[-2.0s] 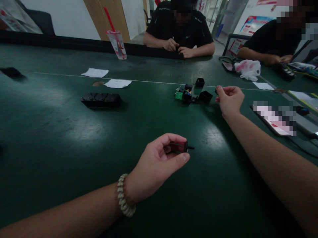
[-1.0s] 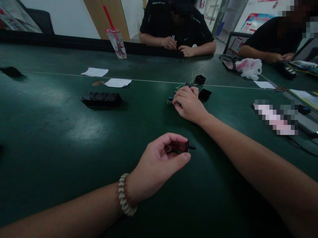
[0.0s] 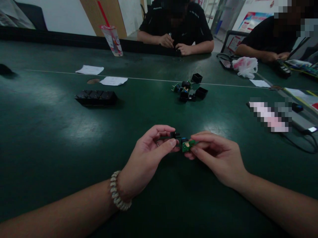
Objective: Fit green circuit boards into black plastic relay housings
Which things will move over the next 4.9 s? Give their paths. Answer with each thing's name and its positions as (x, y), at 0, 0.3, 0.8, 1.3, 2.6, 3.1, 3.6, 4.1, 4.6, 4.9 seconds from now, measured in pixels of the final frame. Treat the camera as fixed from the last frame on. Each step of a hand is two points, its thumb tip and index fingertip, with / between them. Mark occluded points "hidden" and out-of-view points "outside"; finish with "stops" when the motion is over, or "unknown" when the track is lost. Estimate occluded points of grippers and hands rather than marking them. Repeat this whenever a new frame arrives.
black plastic relay housing: (175, 138) (175, 138) (178, 139) (181, 142) (183, 145) (181, 145) (183, 145) (188, 145) stops
green circuit board with blue components: (188, 145) (191, 140) (193, 145) (196, 144) (198, 149) (198, 143) (196, 147) (195, 150) stops
left hand: (179, 140)/(176, 132) (179, 140)/(177, 131) (182, 143)/(179, 134) (188, 151)/(183, 137) (183, 143)/(184, 137) (184, 142)/(181, 134) (186, 148)/(185, 136) (191, 156)/(189, 137) stops
right hand: (192, 151)/(191, 139) (195, 155)/(194, 151) (194, 154)/(197, 142) (195, 152)/(194, 137) (200, 154)/(197, 154) (199, 150)/(202, 137) (194, 153)/(196, 141) (193, 158)/(193, 146) stops

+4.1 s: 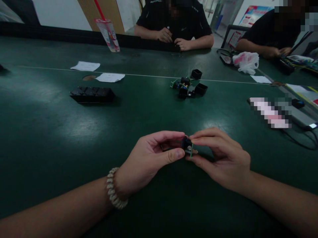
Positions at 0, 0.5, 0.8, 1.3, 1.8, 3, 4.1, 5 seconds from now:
black plastic relay housing: (184, 143) (184, 143) (183, 143) (183, 146) (186, 150) (174, 136) stops
green circuit board with blue components: (190, 148) (190, 149) (189, 149) (191, 148) hidden (193, 138) (191, 139) (193, 142)
left hand: (188, 154)/(186, 135) (187, 153)/(186, 135) (187, 155)/(185, 136) (190, 163)/(187, 138) (190, 167)/(189, 141) (176, 141)/(179, 129) (168, 135)/(176, 127) (170, 136)/(177, 129)
right hand: (190, 156)/(190, 144) (192, 153)/(190, 144) (191, 154)/(189, 146) (192, 153)/(191, 146) (190, 156)/(190, 147) (200, 142)/(192, 132) (196, 144)/(190, 130) (192, 153)/(194, 134)

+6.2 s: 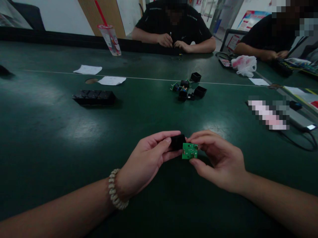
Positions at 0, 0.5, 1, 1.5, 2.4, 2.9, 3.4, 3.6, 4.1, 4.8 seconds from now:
green circuit board with blue components: (190, 151) (192, 148) (194, 147) (193, 146) (192, 147) (193, 146) (193, 142) (194, 141) (196, 137) (194, 134)
right hand: (191, 161)/(191, 145) (192, 159)/(194, 143) (193, 158)/(198, 139) (192, 157)/(193, 139) (193, 155)/(196, 137) (194, 156)/(194, 139) (195, 149)/(198, 148) (199, 143)/(204, 151) (202, 135)/(201, 133) (197, 137)/(195, 126)

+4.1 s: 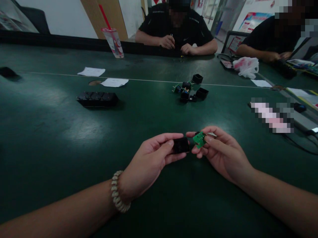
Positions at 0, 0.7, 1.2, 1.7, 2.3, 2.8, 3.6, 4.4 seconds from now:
right hand: (205, 137)/(204, 136) (200, 140)/(198, 128) (205, 136)/(197, 128) (205, 135)/(205, 140) (206, 135)/(201, 139) (206, 137)/(199, 131) (195, 151)/(197, 131) (199, 147)/(197, 130)

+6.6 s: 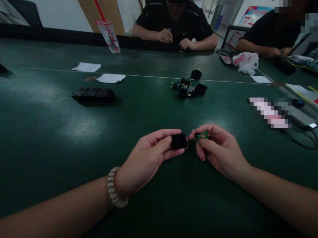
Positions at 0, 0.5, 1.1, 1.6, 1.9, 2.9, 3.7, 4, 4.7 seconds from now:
right hand: (197, 140)/(197, 134) (196, 139)/(195, 133) (198, 136)/(195, 133) (197, 137)/(194, 132) (197, 138)/(194, 133) (196, 140)/(194, 133) (198, 141)/(195, 124) (198, 142)/(195, 125) (203, 138)/(196, 123)

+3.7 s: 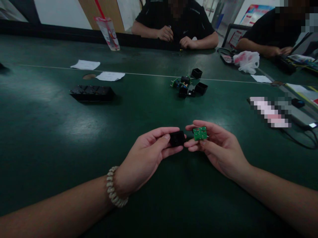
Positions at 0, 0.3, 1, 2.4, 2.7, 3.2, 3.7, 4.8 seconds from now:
black plastic relay housing: (177, 138) (177, 138) (177, 138) (176, 138) (176, 138) (178, 139) (181, 142) (183, 141)
green circuit board with blue components: (200, 134) (200, 134) (200, 133) (198, 131) (197, 131) (190, 142) (187, 148) (190, 145)
left hand: (173, 135)/(180, 130) (173, 135)/(181, 129) (172, 135)/(180, 130) (170, 137)/(178, 129) (172, 137)/(179, 128) (176, 140)/(181, 130) (180, 142)/(184, 133) (183, 147)/(183, 140)
right hand: (197, 140)/(194, 123) (198, 141)/(195, 123) (203, 137)/(196, 122) (203, 129)/(196, 123) (200, 133)/(196, 124) (193, 151)/(192, 135) (189, 153)/(184, 143) (186, 156)/(191, 140)

